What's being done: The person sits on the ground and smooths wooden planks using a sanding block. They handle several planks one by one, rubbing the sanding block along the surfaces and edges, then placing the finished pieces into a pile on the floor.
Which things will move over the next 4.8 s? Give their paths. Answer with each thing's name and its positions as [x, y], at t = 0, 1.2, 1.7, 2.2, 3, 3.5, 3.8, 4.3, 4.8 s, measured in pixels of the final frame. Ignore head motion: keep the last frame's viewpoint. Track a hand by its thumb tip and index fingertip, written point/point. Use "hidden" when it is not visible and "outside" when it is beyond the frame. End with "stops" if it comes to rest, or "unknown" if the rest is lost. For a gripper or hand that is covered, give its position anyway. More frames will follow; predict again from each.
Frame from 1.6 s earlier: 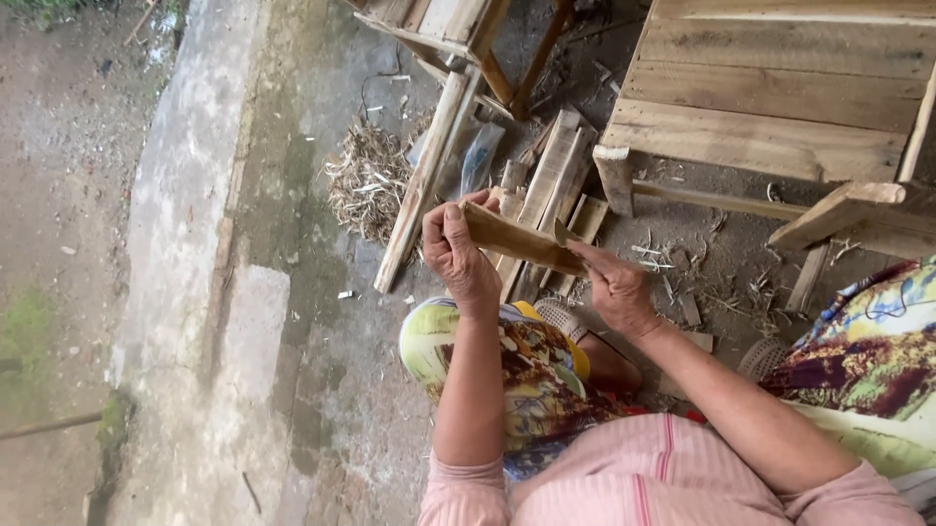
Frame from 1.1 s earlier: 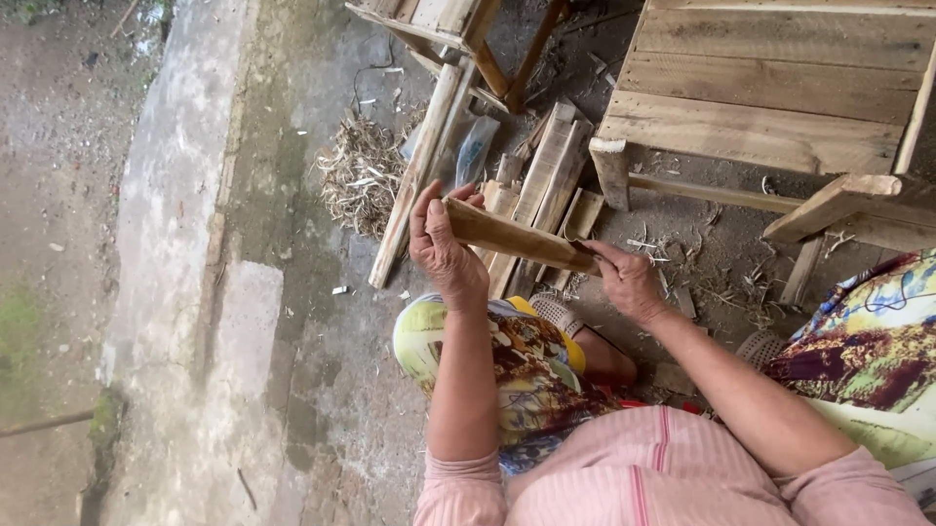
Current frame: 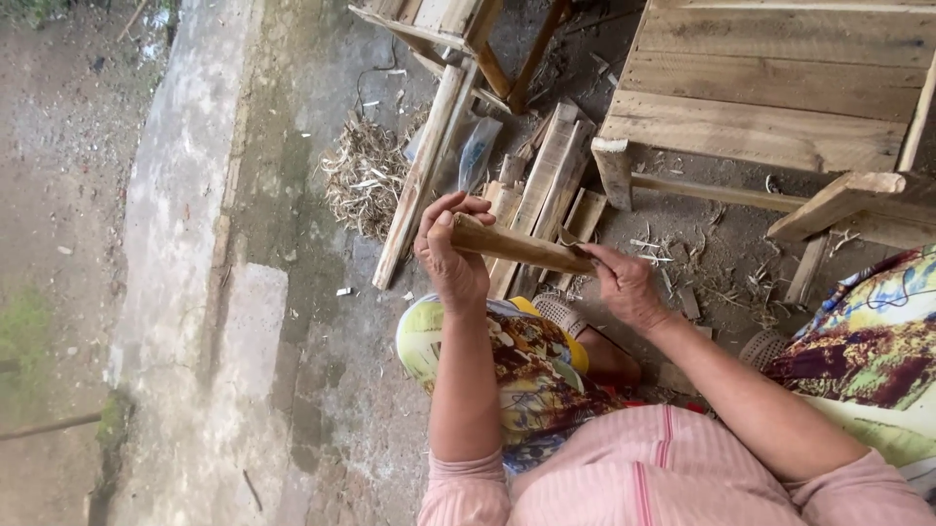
long wooden slat: [522, 247] [518, 248] [529, 254] [530, 256] [512, 235] [532, 240] [530, 240] [546, 247] [463, 283]
small piece of sandpaper: [575, 243] [580, 253] [621, 266] [631, 268] [537, 230] [562, 217] [568, 223] [629, 250] [621, 259]
left hand: [447, 216]/[457, 196] [446, 216]/[453, 188] [432, 217]/[437, 192] [433, 220]/[437, 194] [491, 230]/[483, 198] [512, 226]/[508, 216] [516, 223]/[512, 219] [554, 244]/[550, 224] [405, 268]/[416, 283]
right hand: [601, 267]/[585, 252] [597, 270]/[573, 250] [638, 295]/[613, 267] [649, 295]/[632, 272] [571, 265]/[547, 232] [593, 261]/[569, 229] [587, 268]/[563, 239] [636, 267]/[624, 248] [636, 286]/[614, 265]

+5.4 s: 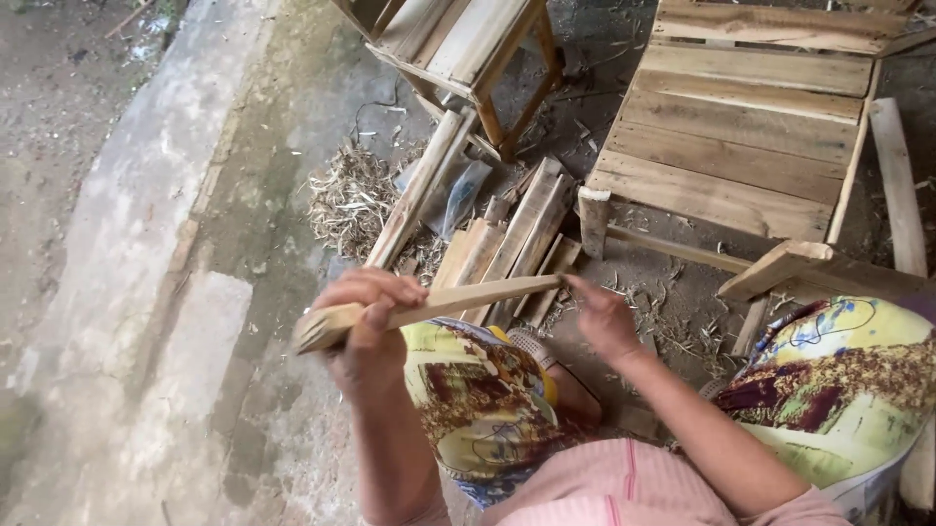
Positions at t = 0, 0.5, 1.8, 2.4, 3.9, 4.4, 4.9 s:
long wooden slat: [439, 302] [454, 325] [488, 321] [480, 323] [462, 321] [489, 323] [501, 303]
small piece of sandpaper: [567, 279] [565, 269] [570, 285] [549, 292] [545, 301] [559, 304] [582, 289]
left hand: [382, 314]/[388, 315] [404, 368]/[406, 363] [477, 343]/[468, 354] [486, 345]/[474, 353] [444, 330]/[438, 335] [513, 323]/[507, 331] [537, 291]/[533, 302]
right hand: [586, 303]/[560, 275] [575, 291]/[562, 285] [572, 299]/[573, 301] [557, 311]/[547, 305] [553, 317]/[546, 317] [565, 315]/[569, 321] [582, 301]/[579, 303]

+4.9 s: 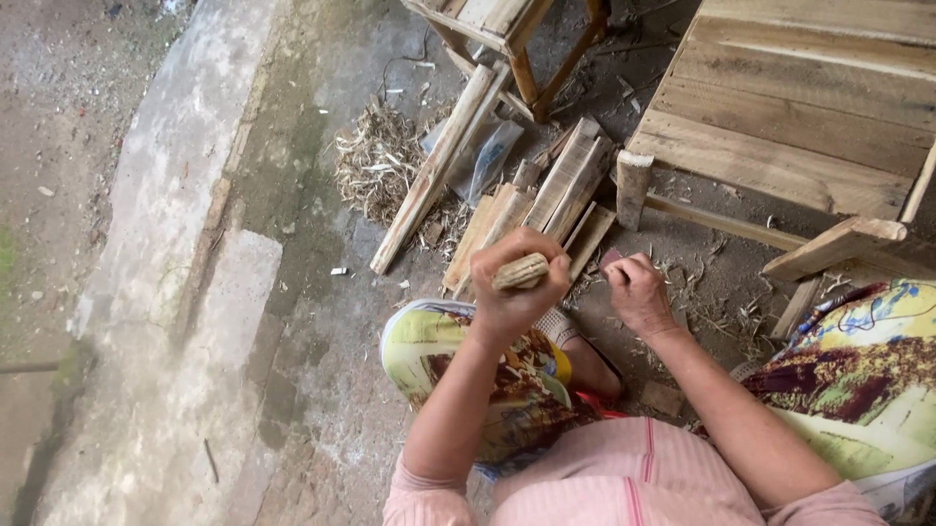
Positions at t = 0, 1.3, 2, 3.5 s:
long wooden slat: [529, 273] [559, 258] [545, 259] [536, 266]
small piece of sandpaper: [613, 262] [602, 270] [560, 238] [592, 269]
left hand: [569, 262]/[564, 274] [559, 229]/[559, 217] [519, 234]/[547, 234] [503, 241]/[503, 235]
right hand: [612, 274]/[609, 276] [613, 278]/[600, 258] [576, 271]/[558, 249] [605, 288]/[587, 273]

